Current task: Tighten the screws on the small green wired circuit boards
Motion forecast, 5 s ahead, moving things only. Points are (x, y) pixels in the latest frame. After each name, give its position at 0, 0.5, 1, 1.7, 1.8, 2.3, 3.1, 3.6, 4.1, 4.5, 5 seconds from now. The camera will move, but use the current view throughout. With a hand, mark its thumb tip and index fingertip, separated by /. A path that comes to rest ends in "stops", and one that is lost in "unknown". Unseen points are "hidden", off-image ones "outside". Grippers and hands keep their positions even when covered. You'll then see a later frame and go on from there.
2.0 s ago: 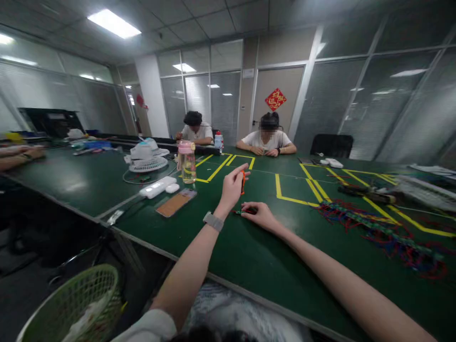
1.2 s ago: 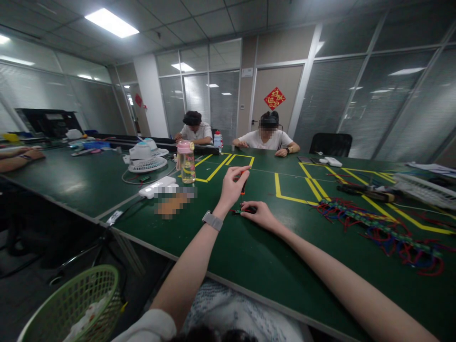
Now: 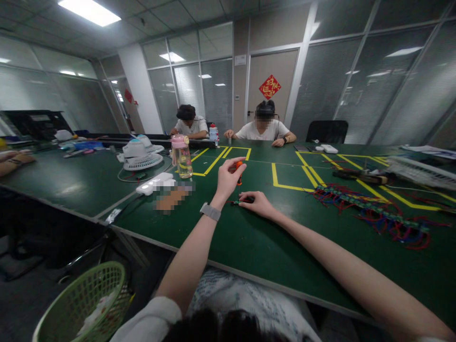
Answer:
left hand: (245, 165)/(246, 158) (243, 163)/(245, 158) (243, 164)/(246, 159) (242, 163)/(245, 157) (246, 165)/(246, 160) (244, 164)/(245, 160) (245, 165)/(245, 158) (246, 166)/(247, 160) (247, 166)/(248, 160) (227, 159)/(232, 154) (216, 170)/(210, 163)
right hand: (240, 204)/(239, 203) (240, 205)/(239, 203) (241, 204)/(239, 203) (240, 204)/(239, 203) (240, 204)/(239, 203) (241, 204)/(239, 203) (241, 204)/(239, 203) (239, 202)/(238, 198) (238, 180)/(236, 179) stops

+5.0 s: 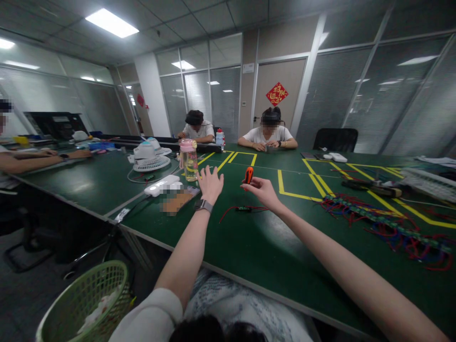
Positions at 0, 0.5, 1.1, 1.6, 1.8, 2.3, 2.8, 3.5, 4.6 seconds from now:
left hand: (222, 176)/(217, 168) (222, 188)/(216, 180) (222, 188)/(215, 182) (221, 187)/(215, 187) (225, 175)/(224, 178) (247, 169)/(252, 166) (249, 173)/(250, 171) (245, 170)/(251, 169) (250, 174)/(249, 168)
right hand: (243, 186)/(242, 184) (243, 186)/(243, 183) (243, 186)/(243, 183) (243, 186)/(243, 183) (242, 186)/(242, 185) (241, 190)/(240, 190) (247, 213)/(245, 208) stops

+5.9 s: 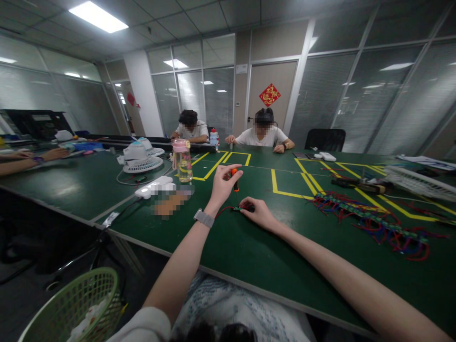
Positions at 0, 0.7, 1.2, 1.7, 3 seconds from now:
orange and black screwdriver: (236, 183) (234, 184) (235, 184) (216, 174) (226, 184)
left hand: (239, 171)/(240, 166) (236, 170)/(236, 163) (240, 174)/(235, 163) (223, 167)/(225, 160) (239, 185)/(236, 183)

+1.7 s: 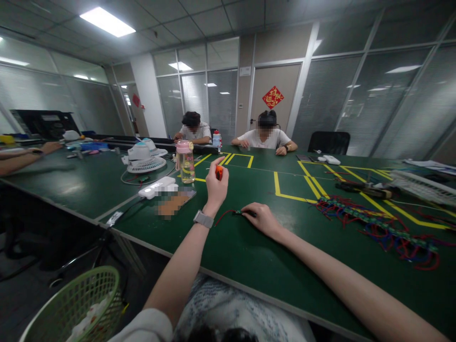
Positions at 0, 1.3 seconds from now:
orange and black screwdriver: (219, 176) (229, 186)
left hand: (227, 169)/(228, 162) (242, 187)/(239, 185)

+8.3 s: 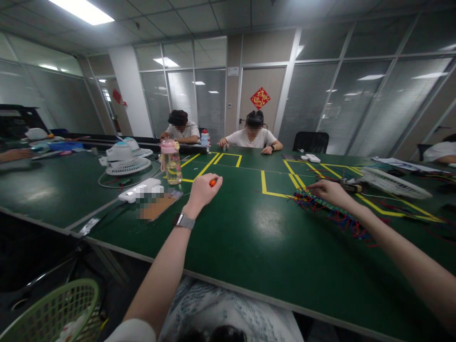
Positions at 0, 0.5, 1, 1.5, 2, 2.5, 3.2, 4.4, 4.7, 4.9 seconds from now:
small green wired circuit board: hidden hidden hidden hidden hidden hidden (291, 191) (225, 219) stops
bunch of green boards with red and blue wires: (335, 211) (335, 211) (335, 211) (332, 209) (320, 208) stops
left hand: (222, 178)/(222, 183) (222, 179)/(222, 184) (222, 179)/(222, 184) (223, 179)/(221, 185) (222, 180)/(221, 186) (223, 181)/(221, 187) (224, 181)/(222, 187) (219, 169)/(219, 164) (219, 168)/(221, 174) (222, 172)/(225, 180)
right hand: (318, 189)/(310, 189) (320, 183)/(316, 180) (384, 203)/(402, 197) (374, 201)/(386, 196) unknown

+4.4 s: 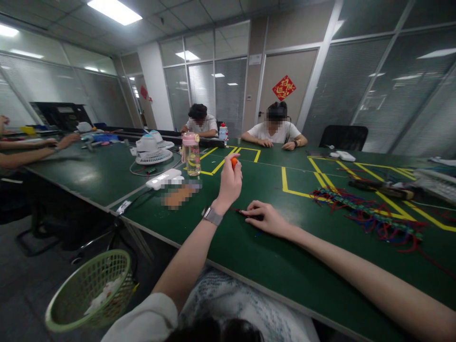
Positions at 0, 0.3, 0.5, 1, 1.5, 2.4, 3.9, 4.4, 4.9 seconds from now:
orange and black screwdriver: (234, 171) (241, 180) hidden hidden hidden (249, 184) (249, 186) stops
left hand: (239, 162)/(240, 156) (240, 161)/(242, 167) (243, 165)/(246, 174) (246, 168)/(249, 178) (246, 169)/(250, 179) (254, 174)/(260, 168) (255, 184)/(258, 167) (258, 186)/(263, 172) (259, 179)/(264, 174)

